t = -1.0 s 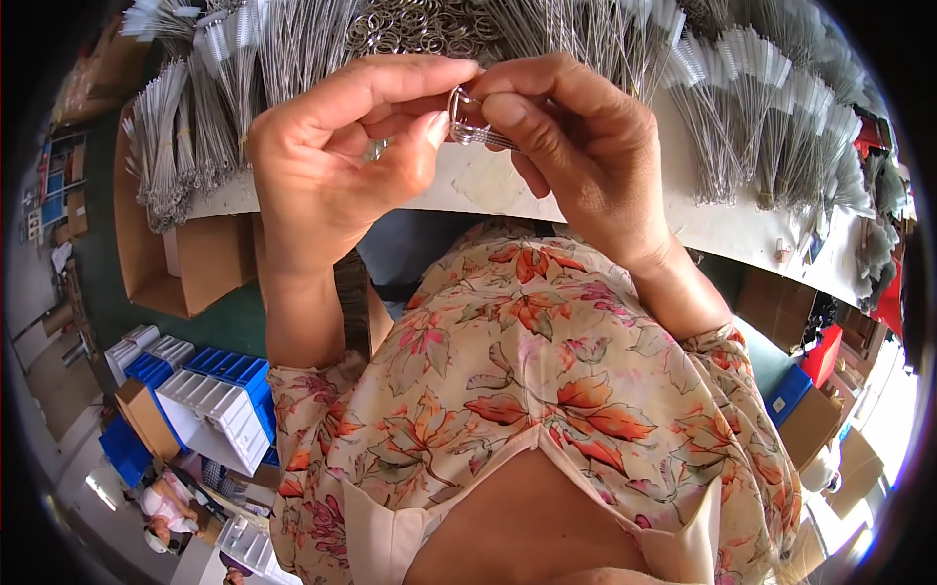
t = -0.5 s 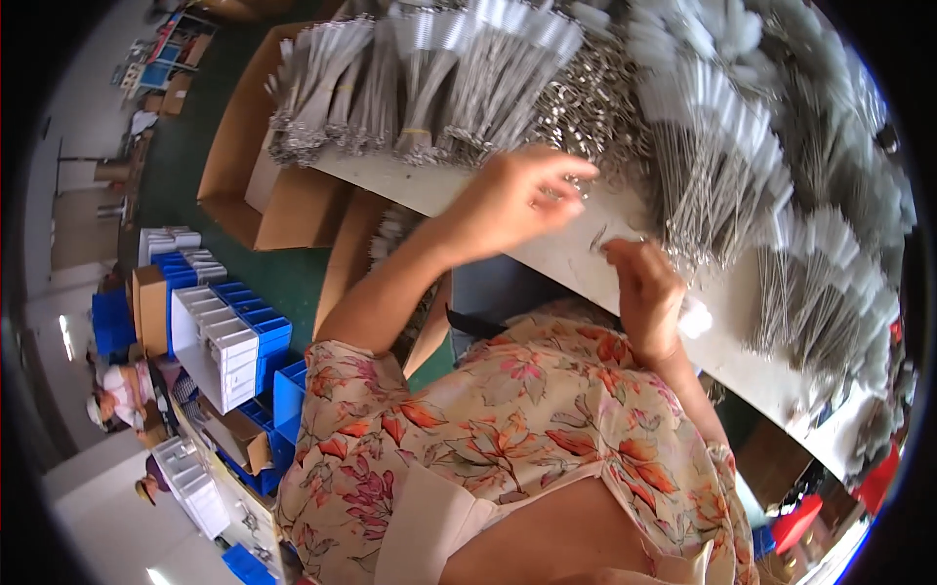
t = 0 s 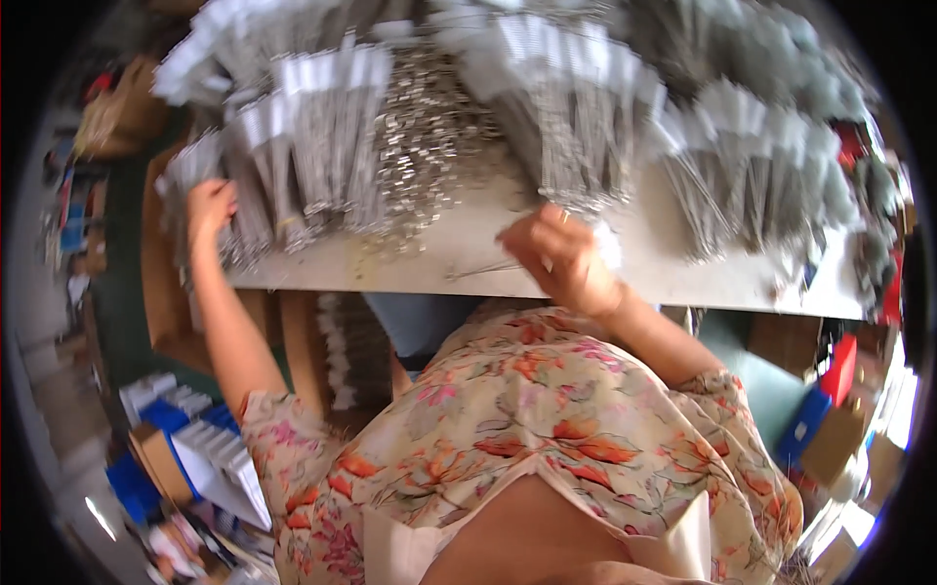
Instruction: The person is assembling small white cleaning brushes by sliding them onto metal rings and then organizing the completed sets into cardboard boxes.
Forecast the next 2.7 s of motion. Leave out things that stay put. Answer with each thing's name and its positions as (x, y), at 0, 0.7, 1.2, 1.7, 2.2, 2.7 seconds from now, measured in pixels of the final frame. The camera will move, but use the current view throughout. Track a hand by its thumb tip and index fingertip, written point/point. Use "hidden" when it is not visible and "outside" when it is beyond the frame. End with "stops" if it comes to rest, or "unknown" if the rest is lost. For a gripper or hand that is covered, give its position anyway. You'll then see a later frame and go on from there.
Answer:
small bunch of white wire brushes: hidden (208, 188) (294, 108) (273, 108) (519, 24) (480, 75)
few thin wire brushes with white bristles: hidden (594, 93) (715, 153) (681, 156) (797, 144) (822, 180)
left hand: (232, 183)/(234, 188) (229, 177)/(231, 184) (315, 114)/(303, 124) (273, 119)/(277, 124) (507, 53)/(520, 51) (468, 107)/(489, 117)
right hand: (523, 249)/(513, 242) (586, 83)/(589, 78) (718, 137)/(719, 132) (682, 161)/(689, 159) (794, 130)/(795, 128) (824, 168)/(828, 169)

